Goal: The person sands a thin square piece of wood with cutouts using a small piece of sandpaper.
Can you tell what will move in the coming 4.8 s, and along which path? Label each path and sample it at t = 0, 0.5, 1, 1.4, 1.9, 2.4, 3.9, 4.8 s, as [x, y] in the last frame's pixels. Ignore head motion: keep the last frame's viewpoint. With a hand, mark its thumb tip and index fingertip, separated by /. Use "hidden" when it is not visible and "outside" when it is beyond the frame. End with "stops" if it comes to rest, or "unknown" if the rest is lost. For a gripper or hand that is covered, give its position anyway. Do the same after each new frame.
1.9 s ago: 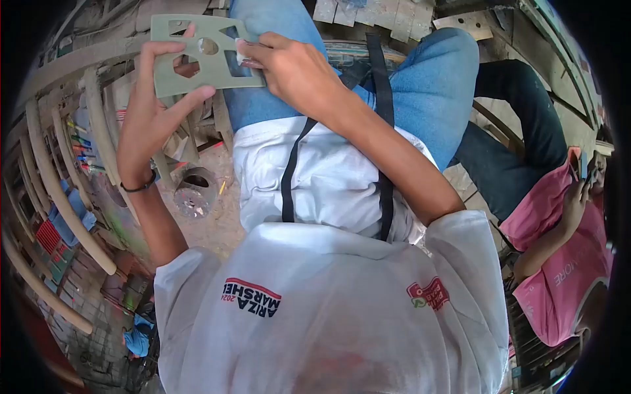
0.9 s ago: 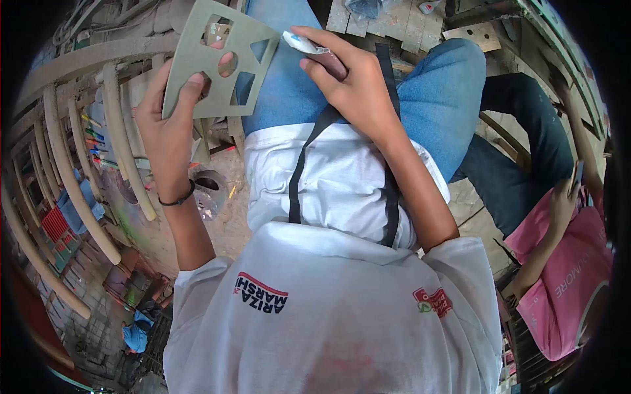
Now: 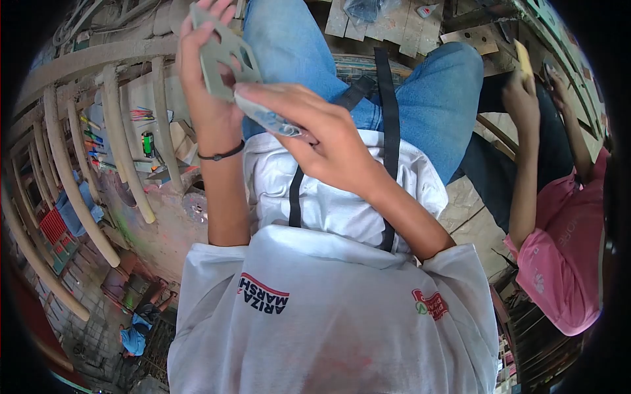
green square wooden panel with shape cutouts: [227, 59] [232, 63] [248, 63] [254, 51] [247, 65] [243, 65] [257, 66] [265, 61]
small folded piece of brown sandpaper: [274, 120] [250, 93] [267, 110] [286, 78] [251, 120] [248, 108] [280, 70] [299, 33]
left hand: [202, 19]/outside [216, 27]/outside [230, 22]/outside [237, 23]/[256, 2] [221, 19]/[244, 0] [213, 22]/[236, 2] [234, 19]/[252, 6] [251, 2]/outside
right hand: [279, 124]/[250, 84] [272, 96]/[226, 81] [254, 129]/[243, 130] [267, 84]/[259, 89] [247, 132]/[231, 90] [251, 120]/[241, 85] [267, 75]/[249, 43] [303, 37]/[255, 25]

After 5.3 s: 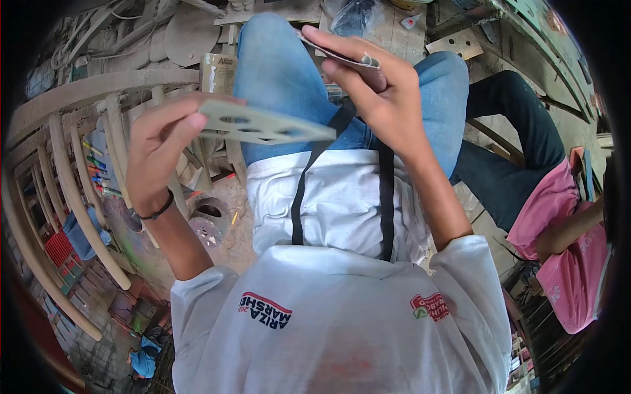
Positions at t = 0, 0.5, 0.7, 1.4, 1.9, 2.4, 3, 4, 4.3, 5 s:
green square wooden panel with shape cutouts: [258, 124] [229, 131] [194, 140] [260, 143] [272, 98] [291, 93] [280, 96] [298, 168] [274, 134] [305, 126]
small folded piece of brown sandpaper: [350, 63] [264, 178] [239, 205] [283, 135] [302, 140] [331, 133] [309, 173] [325, 118] [368, 126] [337, 124]
left hand: [203, 113]/[228, 110] [165, 127]/[203, 69] [123, 220]/[148, 67] [187, 91]/[283, 64] [249, 127]/[279, 24] [317, 165]/[303, 33] [227, 9]/[279, 9] [253, 109]/[306, 56] [199, 70]/[308, 58] [254, 73]/[307, 53]
right hand: [326, 79]/[306, 37] [253, 190]/[232, 142] [231, 201]/[200, 173] [298, 129]/[257, 117] [272, 151]/[254, 151] [305, 143]/[298, 161] [324, 182]/[299, 160] [344, 129]/[299, 121] [354, 141]/[329, 114] [328, 133]/[311, 104]

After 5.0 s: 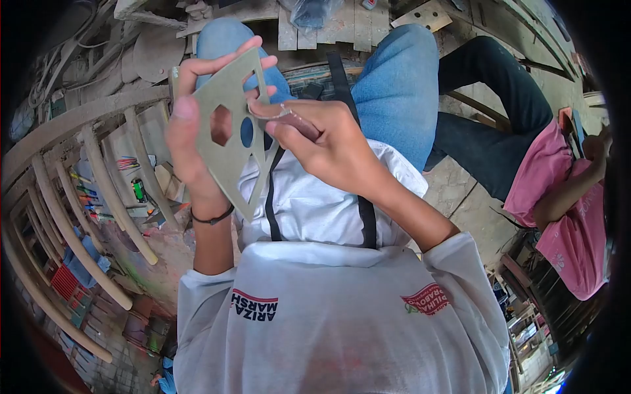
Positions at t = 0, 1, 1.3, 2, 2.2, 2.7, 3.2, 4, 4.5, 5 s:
green square wooden panel with shape cutouts: [240, 130] [228, 132] [238, 120] [235, 108] [235, 102] [215, 87] [225, 100] [301, 70] [334, 29] hidden
small folded piece of brown sandpaper: [286, 118] [314, 117] [278, 143] [312, 87] [331, 110] [282, 148] [284, 106] [334, 99] [444, 67] hidden
left hand: [174, 93]/[235, 56] [168, 76]/[251, 55] [157, 74]/[242, 38] [131, 119]/[200, 28] [136, 99]/[206, 25] [114, 92]/[192, 7] [206, 154]/[199, 31] [285, 68]/[297, 49] [287, 49]/[269, 10] unknown
right hand: [279, 129]/[256, 104] [320, 130]/[288, 117] [290, 147]/[264, 131] [312, 90]/[307, 100] [315, 112]/[299, 88] [270, 158]/[246, 137] [269, 109]/[266, 123] [296, 101]/[304, 73] [411, 72]/[417, 29] unknown

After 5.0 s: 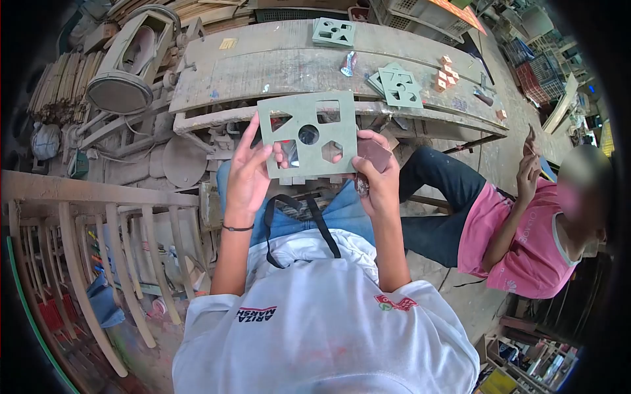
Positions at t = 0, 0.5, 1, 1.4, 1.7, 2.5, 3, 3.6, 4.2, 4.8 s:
green square wooden panel with shape cutouts: [309, 135] [307, 117] [317, 123] [301, 91] [303, 105] [304, 111] [303, 120] [300, 129] [306, 123] [304, 167]
small folded piece of brown sandpaper: [373, 156] [366, 138] [379, 124] [363, 126] [345, 133] [357, 140] [357, 147] [351, 162] [357, 150] [359, 145]
left hand: [270, 149]/[263, 115] [270, 118]/[265, 96] [274, 131]/[278, 126] [283, 121]/[283, 114] [312, 144]/[313, 129] [268, 95]/[276, 91] [255, 101]/[266, 100] [254, 107]/[267, 108] [269, 136]/[276, 135] [265, 145]/[273, 149]
right hand: [354, 160]/[360, 133] [346, 144]/[353, 118] [364, 131]/[361, 110] [352, 123]/[347, 112] [328, 125]/[327, 121] [342, 131]/[337, 125] [340, 143]/[337, 133] [339, 146]/[334, 138] stops

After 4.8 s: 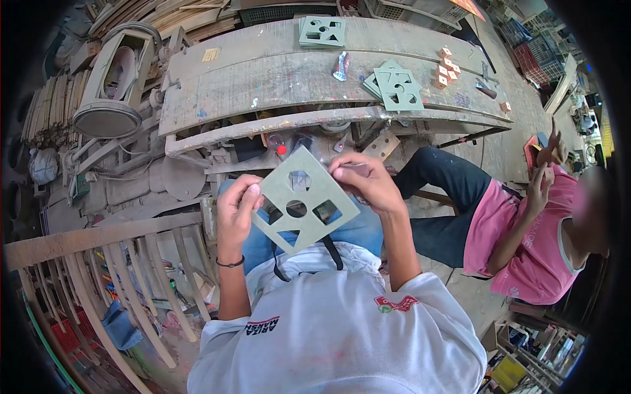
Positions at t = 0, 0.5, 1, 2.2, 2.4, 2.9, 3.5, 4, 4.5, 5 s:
green square wooden panel with shape cutouts: [298, 204] [294, 200] [282, 188] [267, 160] [261, 150] [267, 145] [249, 161] [262, 180] [263, 171] [252, 166]
small folded piece of brown sandpaper: [355, 175] [353, 180] [353, 179] [332, 173] [331, 184] [337, 189] [324, 191] [266, 138] [244, 279] [240, 277]
left hand: [255, 184]/[264, 186] [253, 184]/[260, 186] [235, 180]/[242, 181] [224, 175]/[233, 174] [224, 172]/[231, 170] [226, 172]/[234, 171] [223, 165]/[220, 148] [250, 164]/[281, 170] [257, 156]/[297, 161] [245, 154]/[285, 156]
right hand: [336, 173]/[330, 171] [327, 175]/[323, 176] [334, 178]/[330, 177] [314, 168]/[311, 167] [308, 178]/[305, 177] [315, 183]/[317, 173] [307, 187]/[302, 168] [274, 150]/[246, 129] [256, 277]/[217, 274] [256, 259]/[213, 259]

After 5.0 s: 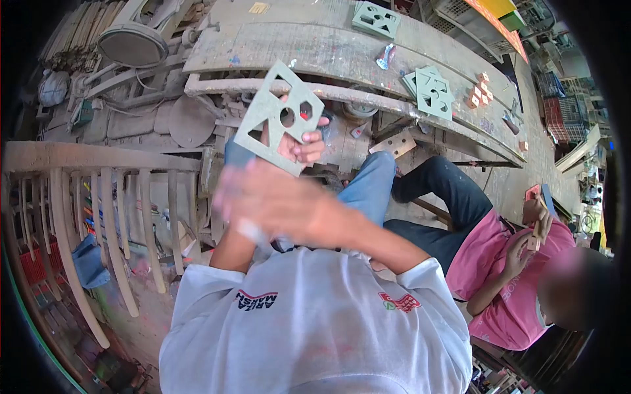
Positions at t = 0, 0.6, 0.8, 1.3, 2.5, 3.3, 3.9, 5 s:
green square wooden panel with shape cutouts: [283, 117] [260, 109] [254, 112] [324, 16] [377, 18] [377, 18] [376, 19] [366, 19]
small folded piece of brown sandpaper: [250, 225] [295, 128] [317, 133] [393, 163] [388, 154] stops
left hand: [279, 104]/[320, 117] [245, 95]/[284, 91] [238, 100]/[282, 98] [307, 14]/outside [360, 17]/[355, 8] [359, 19]/[354, 15] [356, 19]/[352, 16] [361, 7]/[351, 0]
right hand: [271, 209]/[228, 195] [266, 159]/[280, 116] [292, 159]/[306, 118] [386, 168]/[395, 154] [378, 154]/[384, 149] stops

